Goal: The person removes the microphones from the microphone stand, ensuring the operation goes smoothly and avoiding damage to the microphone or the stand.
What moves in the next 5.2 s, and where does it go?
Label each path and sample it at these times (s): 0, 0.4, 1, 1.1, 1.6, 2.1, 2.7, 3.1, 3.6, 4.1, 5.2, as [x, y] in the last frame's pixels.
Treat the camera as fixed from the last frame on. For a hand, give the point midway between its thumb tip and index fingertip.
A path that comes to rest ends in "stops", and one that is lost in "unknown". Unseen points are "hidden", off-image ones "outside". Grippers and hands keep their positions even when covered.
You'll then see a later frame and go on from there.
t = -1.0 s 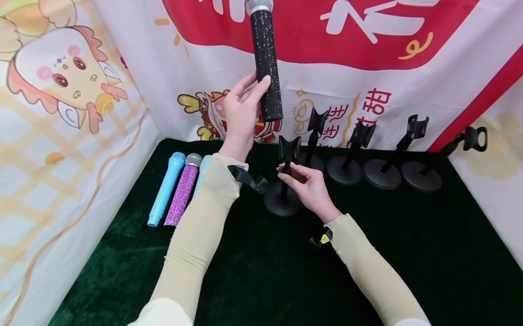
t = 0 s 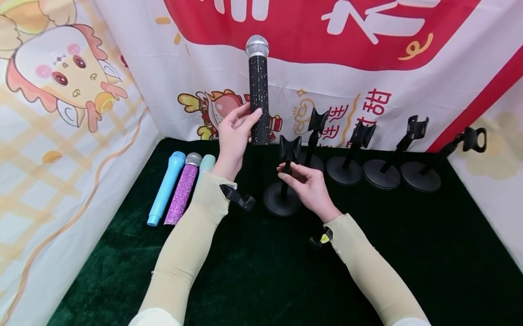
black glitter microphone: [258, 91] [257, 107] [258, 126] [258, 129] [251, 137] [236, 139] [209, 143] [187, 145] [159, 161] [151, 173] [157, 170]
left hand: [253, 106] [250, 121] [250, 139] [250, 141] [244, 148] [229, 152] [203, 155] [181, 159] [153, 171] [143, 182] [155, 164]

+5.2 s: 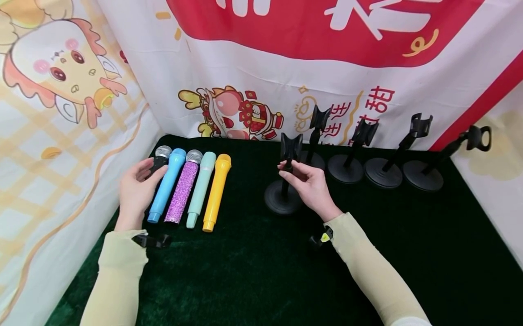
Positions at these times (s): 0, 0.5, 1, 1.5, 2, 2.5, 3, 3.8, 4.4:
black glitter microphone: [158, 168] [153, 179] stops
left hand: [156, 161] [211, 162] [244, 166] [279, 151] [287, 153] [286, 154] [286, 157] [285, 161] [287, 167]
right hand: [278, 167] [278, 168] [277, 168] [279, 168] [279, 168] [280, 170] [279, 170] [278, 184] [298, 178]

